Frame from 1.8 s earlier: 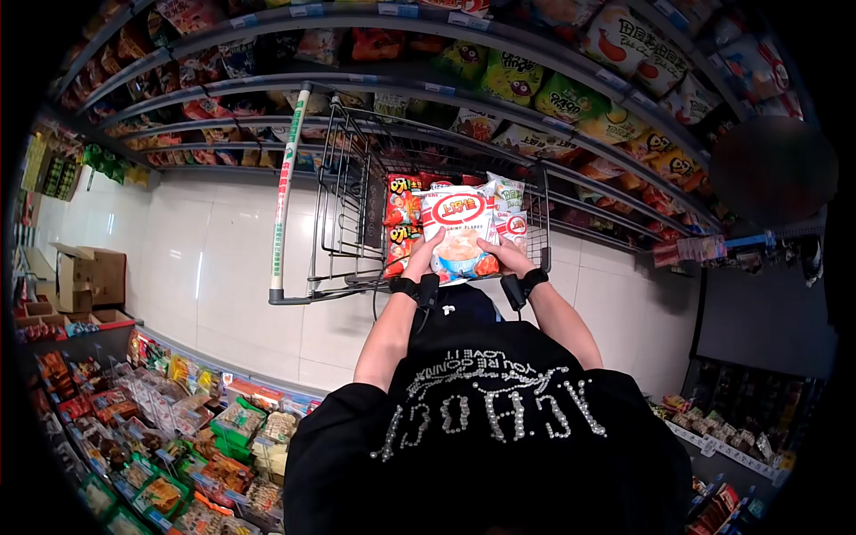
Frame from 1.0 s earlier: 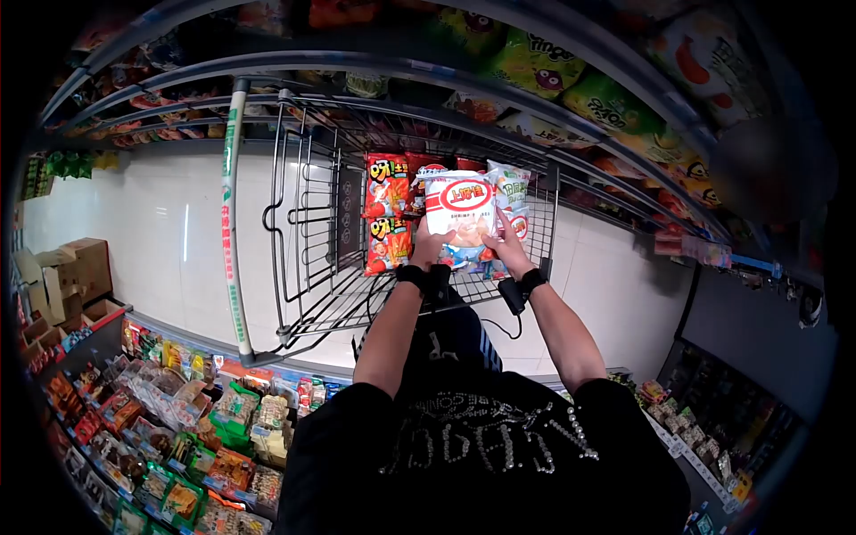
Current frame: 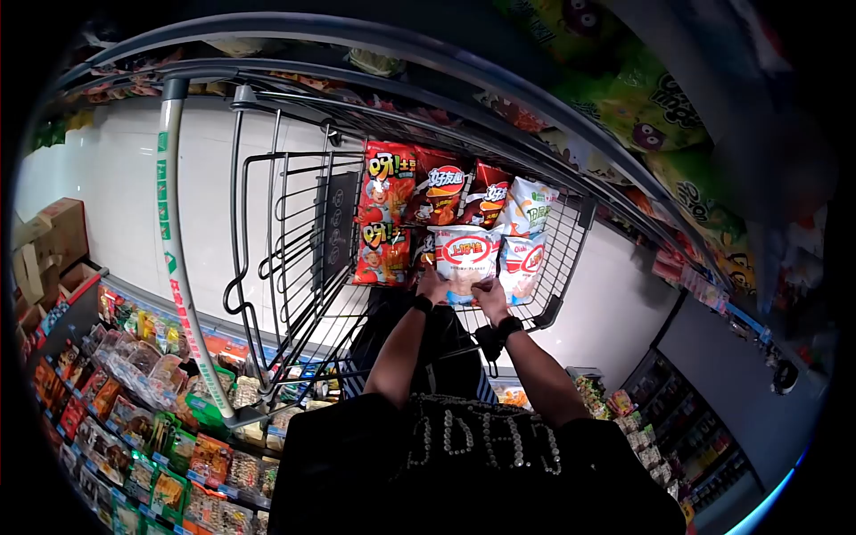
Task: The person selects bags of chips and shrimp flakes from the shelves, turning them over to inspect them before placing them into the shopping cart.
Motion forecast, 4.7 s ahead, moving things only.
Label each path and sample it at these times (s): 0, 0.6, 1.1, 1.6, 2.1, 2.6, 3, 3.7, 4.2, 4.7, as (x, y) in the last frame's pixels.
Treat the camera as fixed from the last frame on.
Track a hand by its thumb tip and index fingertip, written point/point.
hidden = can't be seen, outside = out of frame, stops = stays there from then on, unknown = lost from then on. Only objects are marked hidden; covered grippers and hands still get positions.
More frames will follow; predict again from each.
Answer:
white shrimp flakes bag: hidden hidden hidden hidden hidden hidden (527, 366) (476, 383) (504, 366) (478, 400)
left hand: (452, 278)/(433, 264) (409, 291)/(404, 287) (417, 246)/(401, 179) unknown
right hand: (473, 283)/(480, 280) (474, 294)/(473, 285) (593, 230)/(599, 195) unknown

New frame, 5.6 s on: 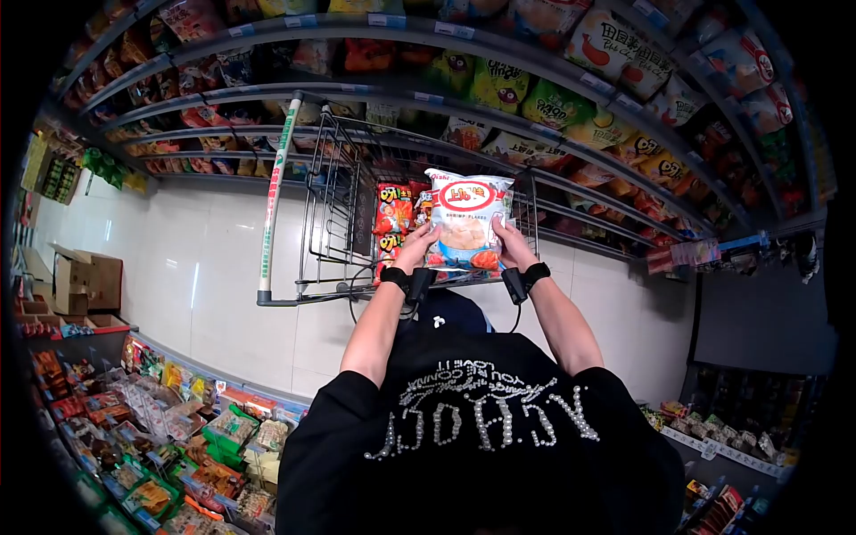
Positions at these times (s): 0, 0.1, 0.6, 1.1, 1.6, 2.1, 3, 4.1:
white shrimp flakes bag: (467, 222) (466, 226) (451, 253) (457, 232) (461, 237) (325, 189) stops
light blue and yellow corn snack bag: (365, 5) (365, 5) (365, 5) (365, 5) (365, 5) (365, 5) (365, 5) outside
left hand: (439, 223)/(442, 219) (438, 226)/(442, 223) (430, 239)/(426, 236) (439, 200)/(426, 186) (437, 216)/(426, 198) (370, 210)/(360, 202) (347, 109)/(348, 102) outside
right hand: (494, 215)/(484, 215) (494, 216)/(485, 217) (466, 226)/(476, 211) (462, 199)/(460, 180) (461, 213)/(456, 191) (449, 235)/(453, 216) (456, 93)/(467, 83) outside

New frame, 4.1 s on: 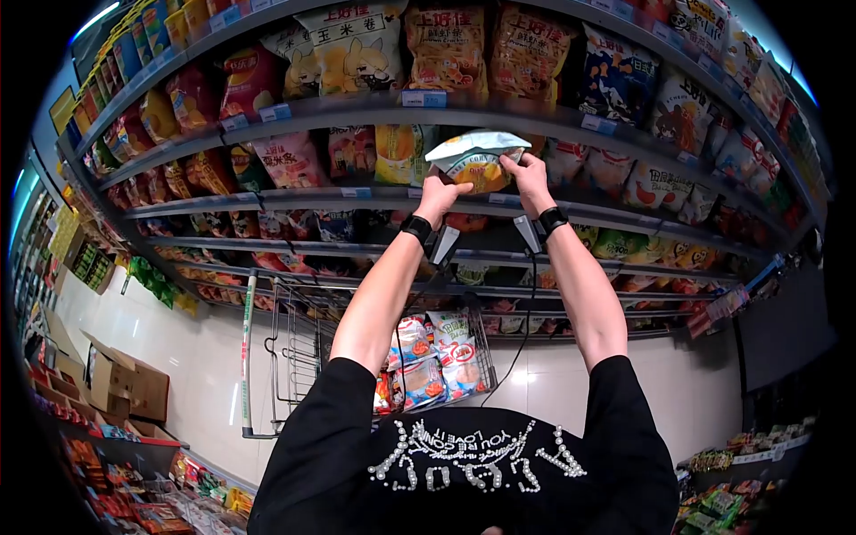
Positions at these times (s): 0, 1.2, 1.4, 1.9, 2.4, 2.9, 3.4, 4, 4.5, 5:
light blue and yellow corn snack bag: (476, 160) (416, 353) (415, 359) (409, 356) (402, 355) (335, 335) (305, 327) stops
left hand: (473, 182)/(458, 162) (374, 349)/(384, 344) (381, 359)/(387, 354) (374, 353)/(383, 351) (371, 353)/(380, 353) (309, 327)/(309, 328) (297, 331)/(287, 316) (297, 343)/(292, 335) (343, 279)/(347, 274) (374, 159)/(366, 166)
right hand: (502, 155)/(502, 155) (400, 349)/(408, 343) (406, 356)/(410, 350) (411, 353)/(415, 348) (407, 352)/(410, 347) (327, 323)/(341, 309) (309, 332)/(306, 311) (338, 341)/(337, 337) (403, 272)/(406, 263) (410, 156)/(439, 139)

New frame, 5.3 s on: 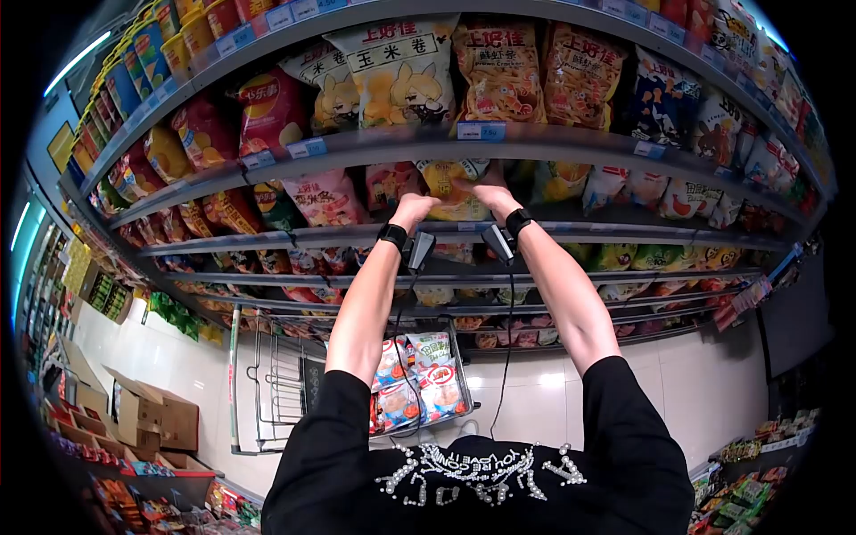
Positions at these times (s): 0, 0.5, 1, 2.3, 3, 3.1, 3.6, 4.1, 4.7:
light blue and yellow corn snack bag: (453, 189) (427, 196) (385, 323) (407, 360) (393, 372) (385, 376) (326, 361) (353, 405) (340, 405)
left hand: (448, 195)/(436, 195) (425, 227)/(403, 182) (375, 340)/(357, 312) (374, 356)/(388, 353) (361, 367)/(375, 363) (354, 368)/(367, 364) (310, 360)/(317, 358) (355, 411)/(351, 411) (345, 406)/(343, 410)
right hand: (455, 176)/(477, 149) (442, 212)/(447, 186) (392, 303)/(397, 295) (436, 346)/(424, 345) (416, 355)/(406, 357) (404, 361)/(398, 360) (337, 363)/(340, 355) (352, 402)/(367, 396) (372, 392)/(375, 391)

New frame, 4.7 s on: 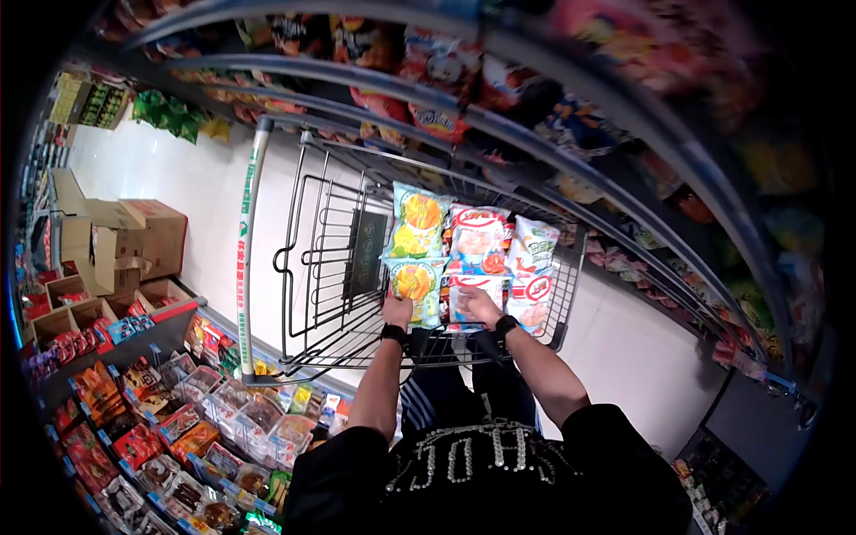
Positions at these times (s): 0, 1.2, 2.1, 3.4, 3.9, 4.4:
left hand: (408, 294)/(400, 295) (735, 59)/outside (650, 68)/outside (487, 409)/(489, 395) (478, 401)/(487, 399) (481, 390)/(489, 389)
right hand: (459, 295)/(458, 288) (763, 149)/(751, 109) (720, 106)/(752, 71) (527, 423)/(519, 405) (524, 414)/(519, 399) (527, 414)/(522, 397)

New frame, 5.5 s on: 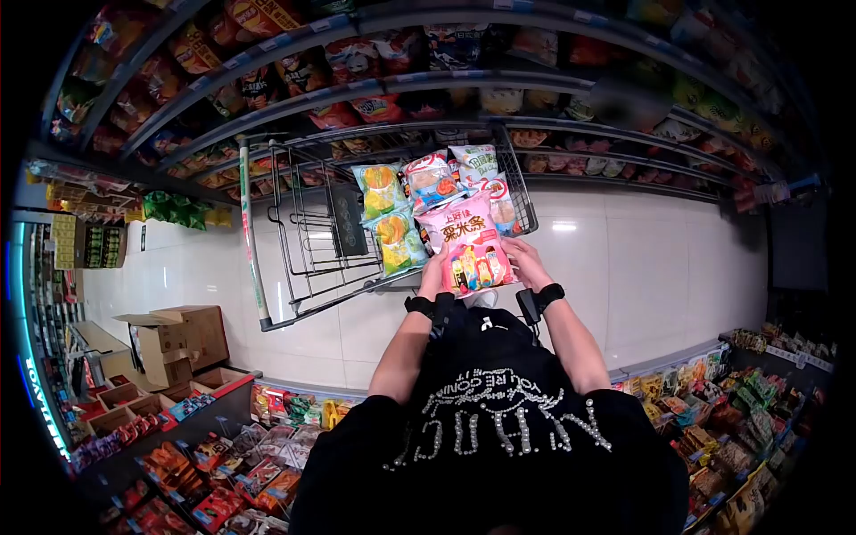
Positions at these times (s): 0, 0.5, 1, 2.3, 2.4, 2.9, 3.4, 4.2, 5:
pink corn sticks bag: (467, 245) (445, 175) (455, 138) (442, 158) stops
dark green Lay's chips bag: outside outside outside outside outside outside outside outside (388, 28)
left hand: (443, 240)/(457, 243) (438, 197)/(438, 196) (438, 175)/(437, 171) (389, 210)/(393, 207) (383, 213)/(388, 209) (347, 138)/(354, 129) (316, 13)/outside (303, 6)/(305, 8) (352, 64)/(332, 37)
right hand: (505, 240)/(502, 237) (463, 195)/(481, 185) (482, 157)/(486, 135) (490, 240)/(488, 231) (489, 244)/(486, 238) (498, 170)/(506, 161) outside outside (423, 2)/(418, 7)

